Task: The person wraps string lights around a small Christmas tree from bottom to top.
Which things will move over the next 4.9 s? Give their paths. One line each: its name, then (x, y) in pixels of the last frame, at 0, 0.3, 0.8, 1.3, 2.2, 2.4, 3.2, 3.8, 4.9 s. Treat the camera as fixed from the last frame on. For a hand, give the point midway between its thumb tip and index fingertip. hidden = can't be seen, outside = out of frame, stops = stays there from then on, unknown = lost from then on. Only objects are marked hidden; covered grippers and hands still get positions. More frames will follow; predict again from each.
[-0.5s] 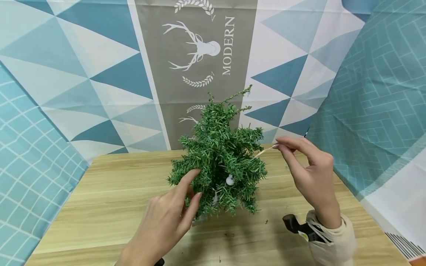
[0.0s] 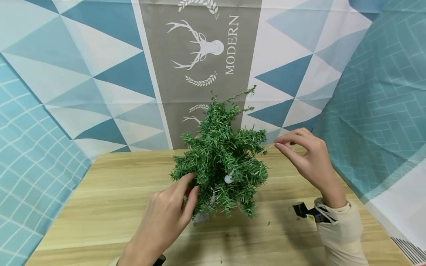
white string lights: (229, 178) (223, 183) (223, 184) (227, 179) (232, 178) (233, 172) (247, 160) stops
left hand: (193, 184) (192, 185) (188, 185) (193, 168) (201, 180) (199, 180) (186, 158) (200, 99) (202, 115)
right hand: (275, 146) (270, 143) (261, 155) (265, 133) (268, 124) (269, 117) (255, 93) (230, 101) (242, 110)

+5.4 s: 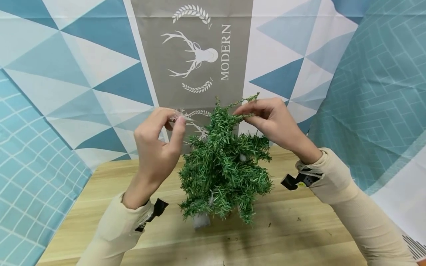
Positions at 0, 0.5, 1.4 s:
left hand: (178, 120) (206, 107) (220, 111)

